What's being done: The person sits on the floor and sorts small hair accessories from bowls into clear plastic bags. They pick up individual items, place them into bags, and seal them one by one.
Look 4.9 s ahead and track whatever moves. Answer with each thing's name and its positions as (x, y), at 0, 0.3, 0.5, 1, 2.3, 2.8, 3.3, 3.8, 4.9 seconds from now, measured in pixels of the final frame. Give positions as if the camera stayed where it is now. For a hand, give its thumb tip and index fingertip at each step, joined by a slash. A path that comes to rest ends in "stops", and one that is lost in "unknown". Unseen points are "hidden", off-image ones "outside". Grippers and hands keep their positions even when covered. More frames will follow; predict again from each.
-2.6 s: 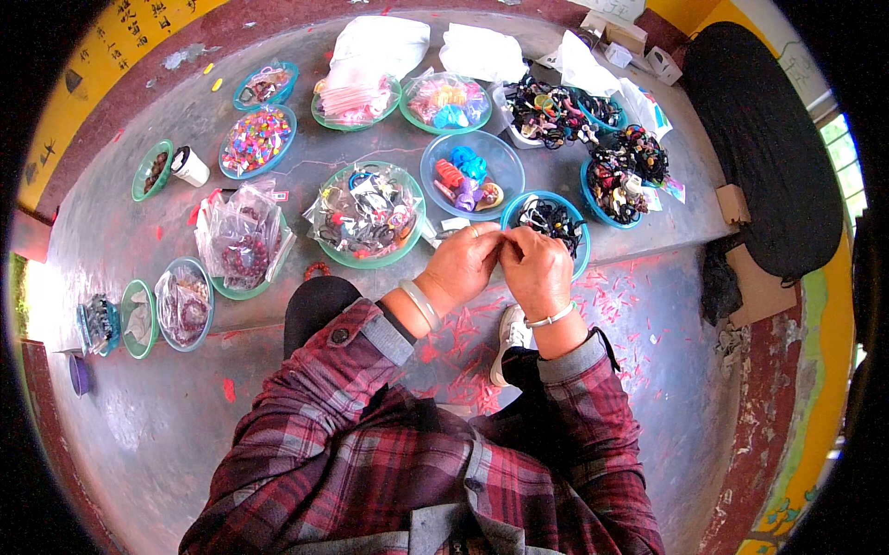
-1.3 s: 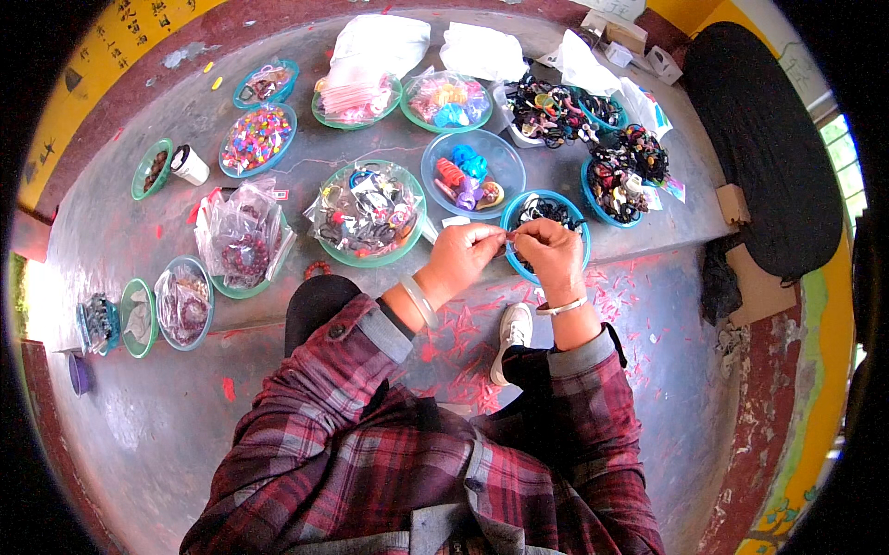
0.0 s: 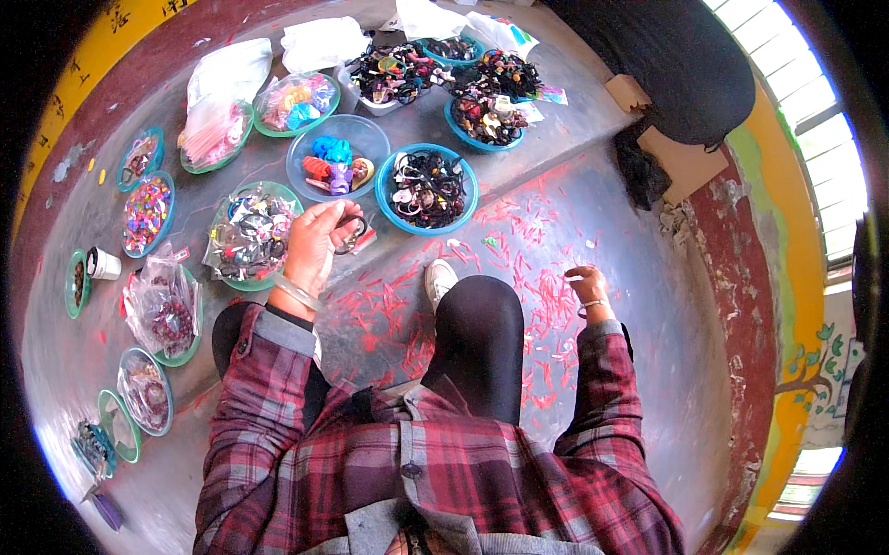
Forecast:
right hand: (570, 283)/(568, 274) (573, 296)/(567, 288) (581, 298)/(578, 293) (585, 278)/(578, 276) (374, 196)/(372, 191) (382, 194)/(379, 193) (378, 197)/(375, 192) (380, 201)/(375, 190) (382, 202)/(372, 204)

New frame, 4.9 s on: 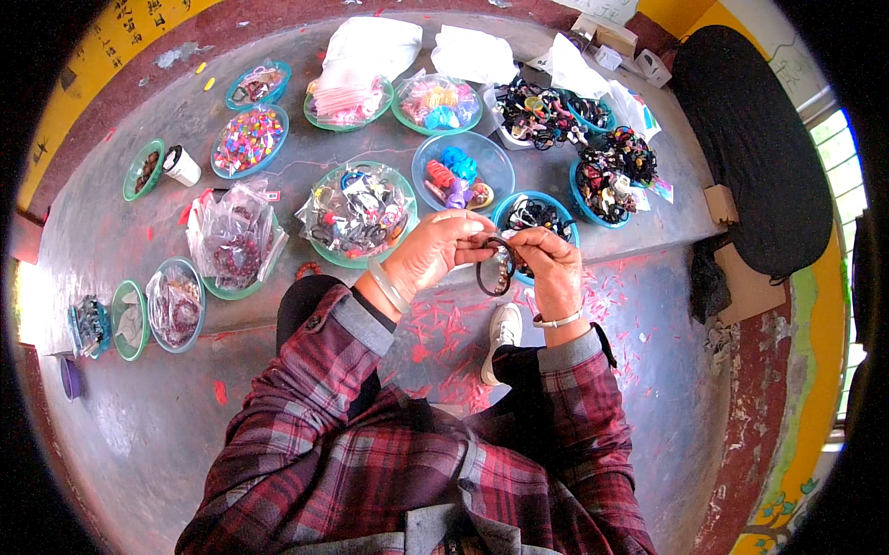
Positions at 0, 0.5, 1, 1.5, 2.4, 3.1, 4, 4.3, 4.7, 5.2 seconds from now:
black hair tie in a clear bag: (495, 266) (490, 260) (489, 266) (491, 267) (488, 260) (502, 253) (492, 259) (506, 250) (488, 227) (484, 217)
left hand: (477, 225)/(490, 226) (480, 226)/(489, 230) (491, 239)/(496, 241) (489, 232)/(495, 237) (478, 222)/(487, 229) (484, 217)/(497, 231) (483, 220)/(492, 233) (478, 217)/(490, 231) (478, 227)/(481, 235) (470, 219)/(471, 226)
right hand: (521, 246)/(514, 244) (526, 239)/(522, 221) (503, 242)/(505, 237) (512, 241)/(514, 244) (526, 229)/(521, 236) (534, 228)/(530, 230) (519, 231)/(517, 235) (533, 228)/(530, 231) (531, 226)/(520, 232) (509, 236)/(505, 244)

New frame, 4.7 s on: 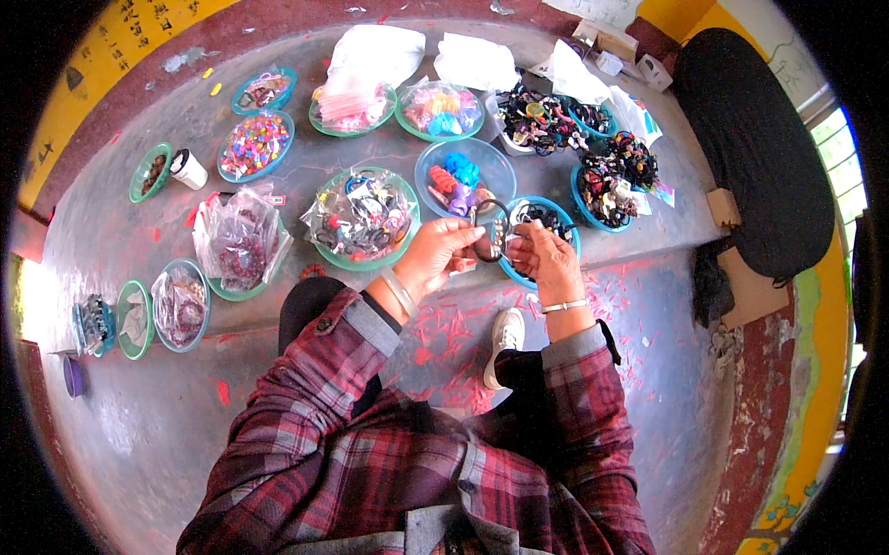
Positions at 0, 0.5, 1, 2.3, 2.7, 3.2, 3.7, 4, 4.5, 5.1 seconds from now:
black hair tie in a clear bag: (489, 230) (485, 220) (440, 206) (333, 203) stops
stack of small clear bags with red strips: hidden hidden (457, 250) (457, 250) (457, 250) (457, 250) (457, 250) (457, 250) (451, 249) (579, 213)
left hand: (479, 230)/(482, 237) (471, 221)/(472, 229) (431, 212)/(438, 216) (336, 207)/(337, 205) (350, 181)/(351, 179) (482, 192)/(481, 194) (432, 253)/(436, 244) (439, 248)/(422, 247) (431, 263)/(430, 273) (538, 233)/(536, 230)
right hand: (531, 229)/(521, 234) (509, 238)/(505, 247) (527, 235)/(522, 239) (514, 246)/(509, 252) (624, 238)/(606, 244) (624, 253)/(603, 259) (587, 246)/(567, 258) (585, 246)/(566, 260) (567, 249)/(550, 265) (560, 226)/(555, 216)

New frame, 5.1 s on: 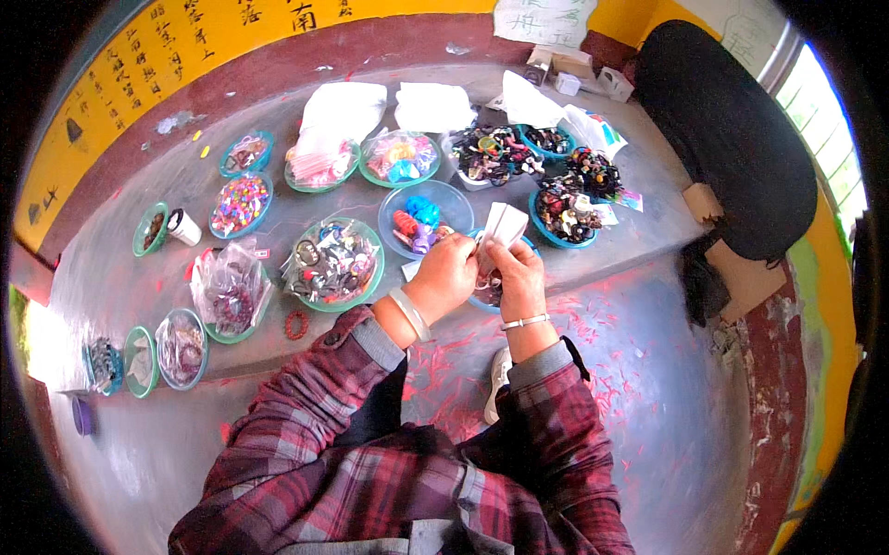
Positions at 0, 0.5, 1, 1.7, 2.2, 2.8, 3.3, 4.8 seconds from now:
stack of small clear bags with red strips: (501, 230) (496, 228) (500, 234) (500, 247) (486, 247) (482, 242) (484, 223) (487, 249)
left hand: (474, 257)/(472, 254) (476, 254)/(483, 258) (480, 243)/(489, 248) (488, 245)/(497, 250) (470, 235)/(478, 236) (471, 234)/(480, 236) (468, 233)/(481, 231) (492, 258)/(500, 246)
right hand: (491, 247)/(487, 238) (498, 241)/(501, 246) (504, 253)/(505, 251) (508, 246)/(508, 248) (497, 258)/(503, 263) (499, 256)/(504, 262) (504, 261)/(502, 242) (504, 258)/(507, 251)

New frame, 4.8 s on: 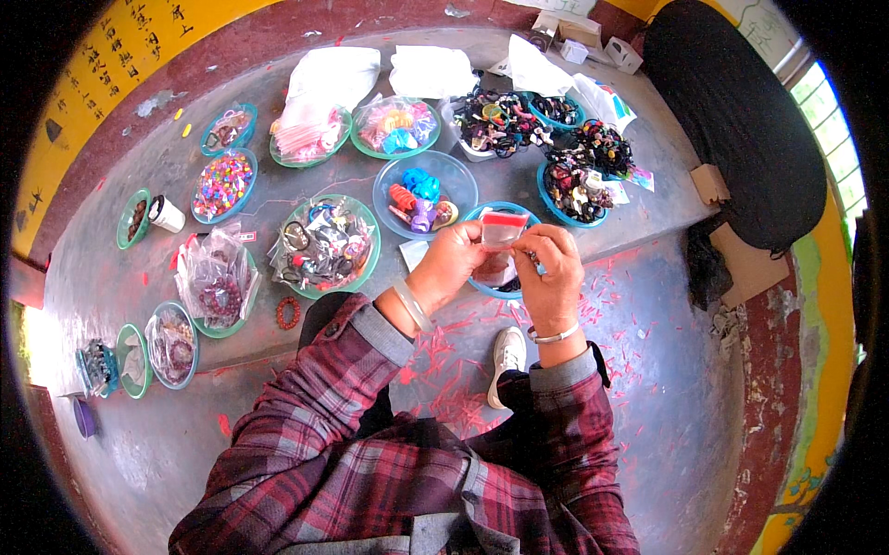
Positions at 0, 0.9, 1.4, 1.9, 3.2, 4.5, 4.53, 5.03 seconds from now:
stack of small clear bags with red strips: (500, 240) (496, 245) (490, 271) (489, 270) (419, 268) (414, 254) stops
single clear bag with a red strip: hidden hidden hidden hidden (505, 238) (502, 256) (502, 256) (510, 247)
left hand: (504, 248)/(512, 233) (500, 237)/(516, 230) (500, 250)/(513, 247) (493, 247)/(505, 247) (408, 264)/(412, 260) (496, 230)/(505, 239) (497, 233)/(505, 241) (502, 237)/(508, 242)
right hand: (519, 250)/(523, 243) (518, 254)/(522, 247) (525, 243)/(525, 243) (538, 237)/(538, 237) (548, 235)/(544, 237) (517, 257)/(514, 260) (519, 256)/(516, 260) (527, 257)/(530, 255)

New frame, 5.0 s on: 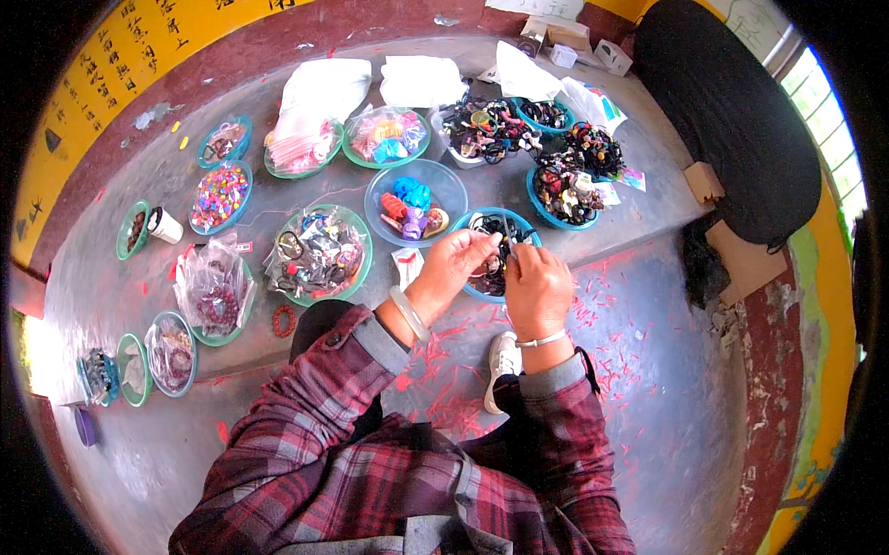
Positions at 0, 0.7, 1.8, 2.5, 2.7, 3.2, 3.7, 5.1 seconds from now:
right hand: (515, 259)/(518, 257) (506, 270)/(501, 272) (505, 263)/(505, 264) (505, 263)/(507, 266) (505, 260)/(505, 263) (508, 261)/(507, 265) (512, 254)/(511, 253) (510, 260)/(506, 264)

